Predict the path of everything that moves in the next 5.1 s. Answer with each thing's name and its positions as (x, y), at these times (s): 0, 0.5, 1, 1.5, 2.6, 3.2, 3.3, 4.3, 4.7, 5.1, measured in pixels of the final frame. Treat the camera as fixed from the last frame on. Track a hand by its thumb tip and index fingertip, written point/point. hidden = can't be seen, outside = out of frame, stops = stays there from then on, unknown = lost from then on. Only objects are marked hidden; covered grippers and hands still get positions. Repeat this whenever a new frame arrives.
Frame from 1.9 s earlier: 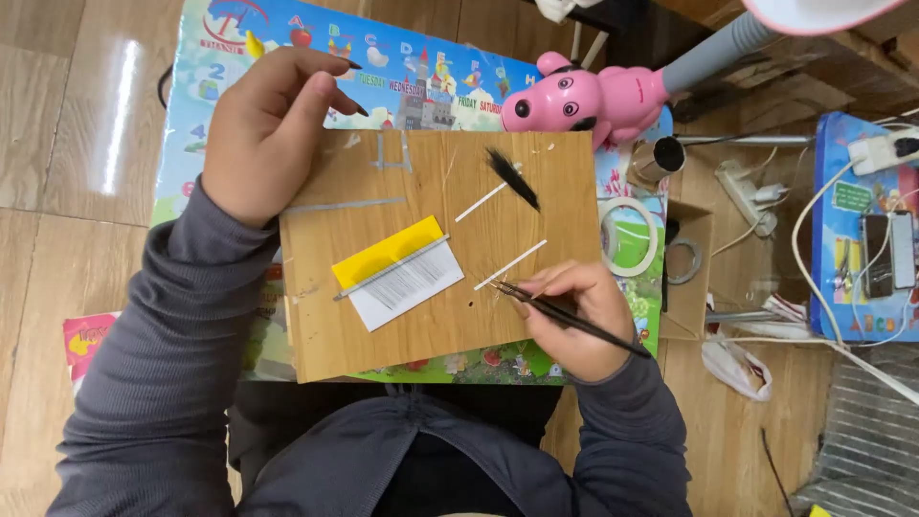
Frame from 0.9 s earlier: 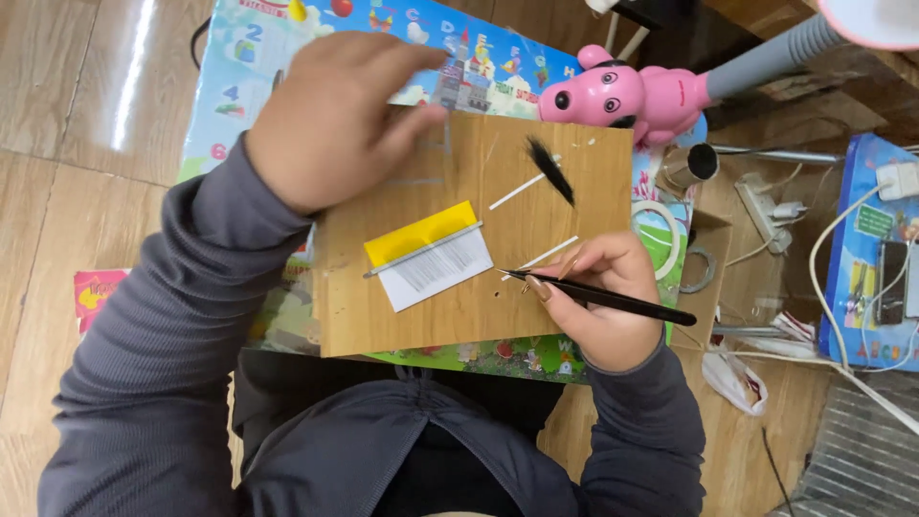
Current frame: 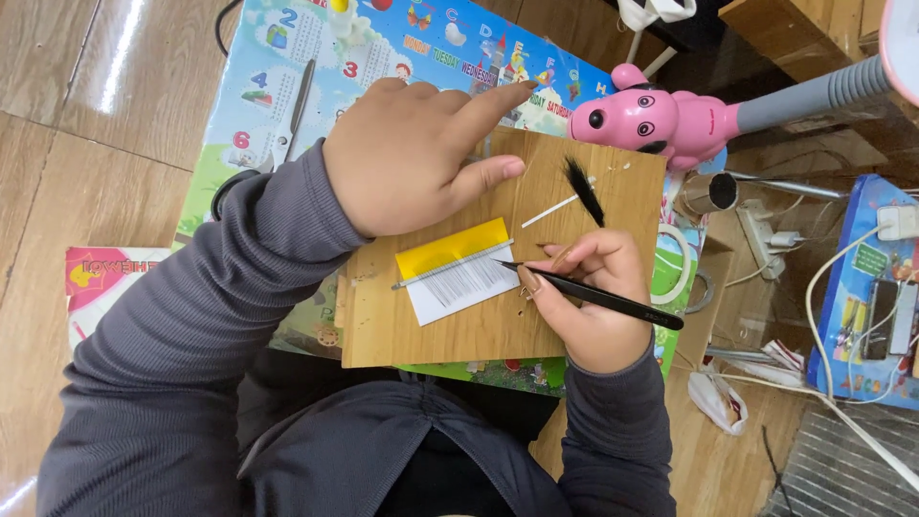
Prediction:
black tweezers: (592, 294) (589, 293) (588, 293) (589, 291) (591, 294) (621, 341) (622, 346) (609, 293) (594, 280) (595, 279)
left hand: (518, 169)/(523, 86) (516, 169)/(523, 85) (516, 170)/(521, 87) (500, 222)/(543, 121) (498, 252)/(559, 130) (505, 241)/(544, 130) (506, 241)/(548, 130) (512, 199)/(549, 106) (516, 195)/(546, 105) (519, 195)/(547, 102)
right hand: (524, 274)/(567, 260) (524, 274)/(564, 259) (523, 272)/(563, 259) (524, 272)/(564, 259) (526, 274)/(567, 257) (565, 317)/(614, 304) (564, 321)/(611, 305) (546, 269)/(585, 255) (536, 263)/(570, 244) (535, 266)/(567, 244)

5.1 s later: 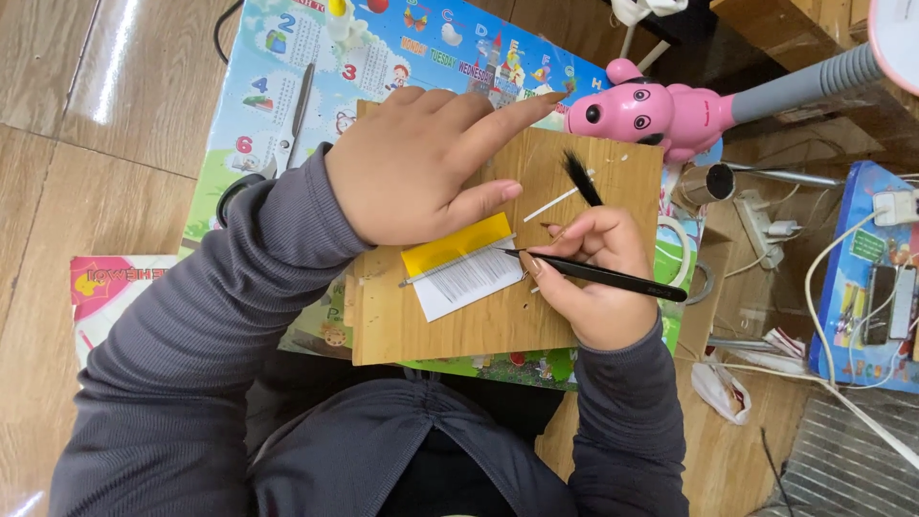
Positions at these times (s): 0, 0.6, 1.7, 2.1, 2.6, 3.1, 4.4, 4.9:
left hand: (520, 192)/(545, 100) (520, 197)/(546, 103) (519, 236)/(560, 119) (516, 241)/(559, 121) (503, 235)/(558, 113) stops

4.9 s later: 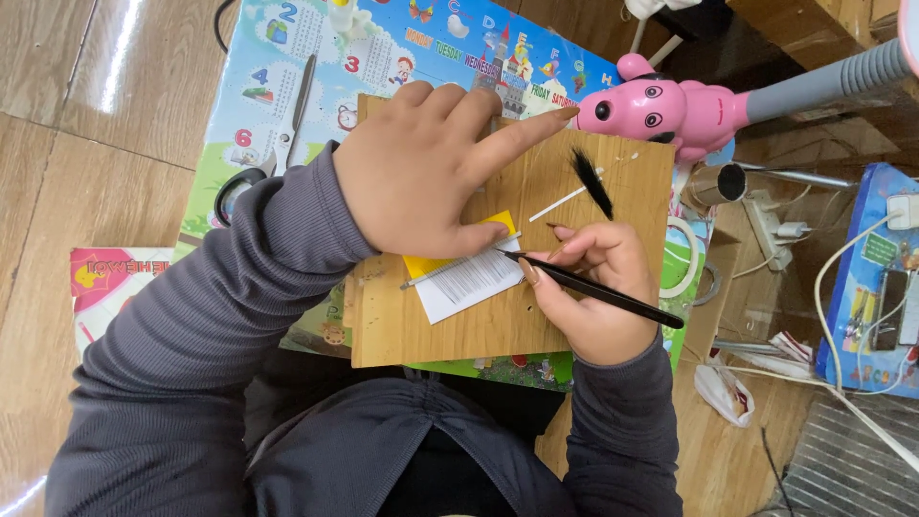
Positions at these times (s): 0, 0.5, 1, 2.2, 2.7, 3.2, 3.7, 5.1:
black tweezers: (593, 289) (593, 289) (593, 289) (625, 340) (614, 295) (598, 287) stops
left hand: (505, 232)/(565, 111) (504, 231)/(564, 113) (505, 234)/(564, 113) (512, 240)/(553, 119) (520, 173)/(552, 90) stops
right hand: (528, 266)/(568, 251) (528, 267)/(568, 251) (527, 267)/(567, 251) (572, 307)/(613, 303) (554, 268)/(591, 259) (532, 261)/(573, 252) stops

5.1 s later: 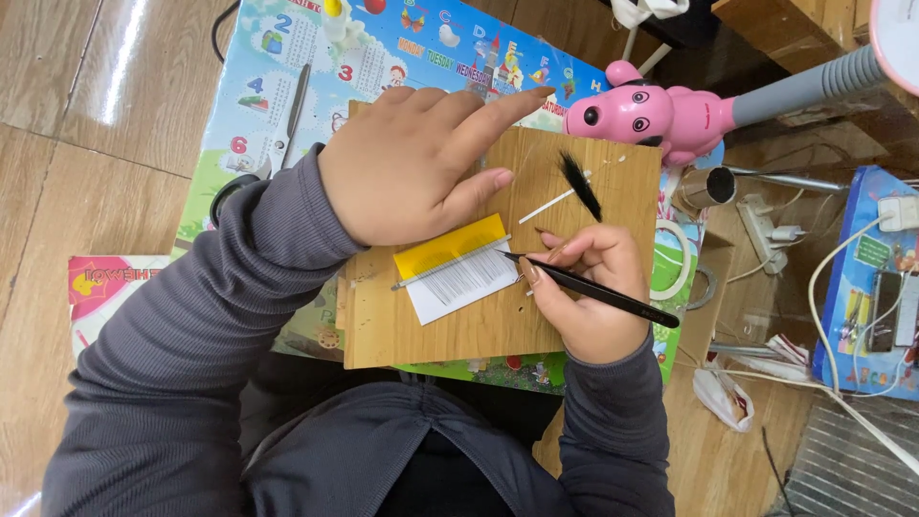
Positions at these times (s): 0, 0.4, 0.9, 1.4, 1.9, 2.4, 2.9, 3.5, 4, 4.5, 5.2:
black tweezers: (590, 287) (592, 288) (589, 290) (586, 289) (585, 290) (584, 290) (591, 292) (639, 328) (614, 344) (609, 296) (593, 288)
left hand: (509, 177)/(535, 94) (508, 176)/(535, 95) (508, 176)/(535, 95) (508, 176)/(535, 95) (508, 184)/(534, 98) (514, 242)/(553, 120) (508, 247)/(556, 120) (508, 238)/(542, 118) (508, 232)/(541, 115) (511, 190)/(541, 100) (512, 184)/(538, 101)
right hand: (527, 266)/(564, 254) (532, 269)/(567, 254) (528, 268)/(565, 257) (525, 268)/(562, 256) (524, 268)/(560, 256) (523, 267)/(559, 257) (531, 271)/(567, 254) (584, 303)/(631, 293) (570, 309)/(606, 306) (545, 267)/(586, 260) (528, 266)/(565, 257)

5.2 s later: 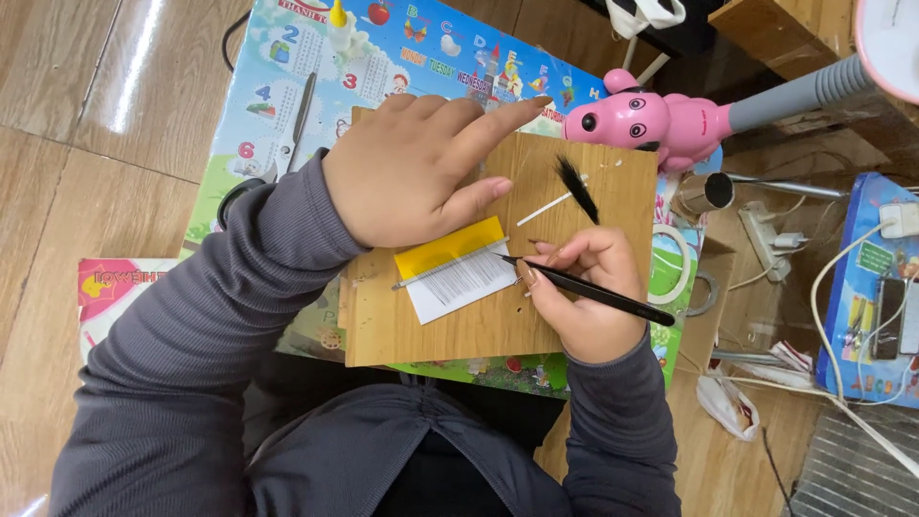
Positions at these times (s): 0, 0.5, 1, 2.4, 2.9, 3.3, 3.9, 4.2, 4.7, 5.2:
left hand: (506, 186)/(532, 106) (507, 187)/(532, 105) (509, 184)/(533, 106) (508, 184)/(532, 105) (508, 185)/(532, 105) (507, 183)/(536, 99) (498, 191)/(549, 113) (486, 186)/(549, 115) (484, 190)/(543, 118) (493, 241)/(555, 128)

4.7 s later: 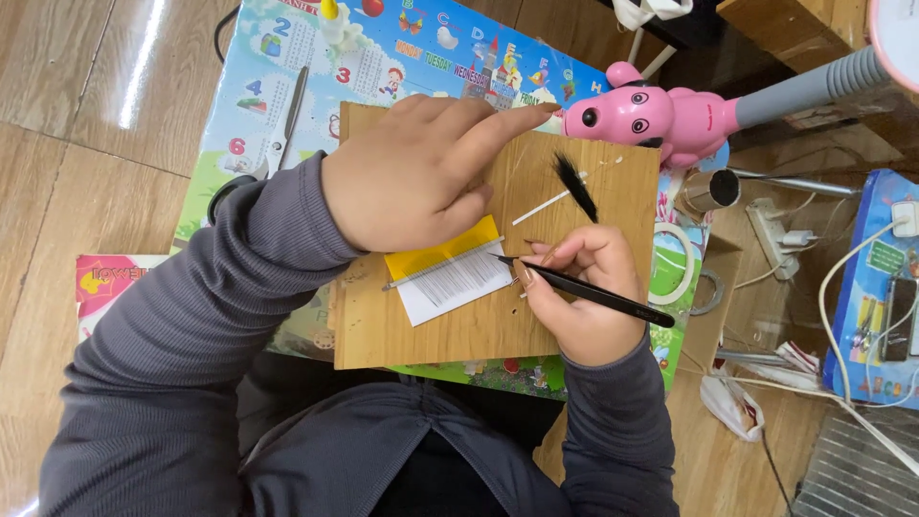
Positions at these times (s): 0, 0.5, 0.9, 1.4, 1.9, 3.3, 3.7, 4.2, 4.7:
black tweezers: (584, 289) (583, 289) (583, 289) (584, 289) (592, 293) (653, 262) (638, 309) (633, 309) (631, 311)
left hand: (476, 189)/(536, 114) (485, 241)/(549, 125) (487, 244)/(550, 127) (485, 245)/(547, 130) (461, 224)/(549, 127) (472, 185)/(534, 109) (468, 184)/(529, 112) stops
right hand: (524, 268)/(556, 258) (525, 269)/(557, 257) (521, 267)/(556, 258) (521, 270)/(558, 256) (530, 268)/(571, 260) (595, 236)/(635, 230) (575, 293)/(606, 283) (571, 293)/(600, 278) (568, 295)/(599, 281)

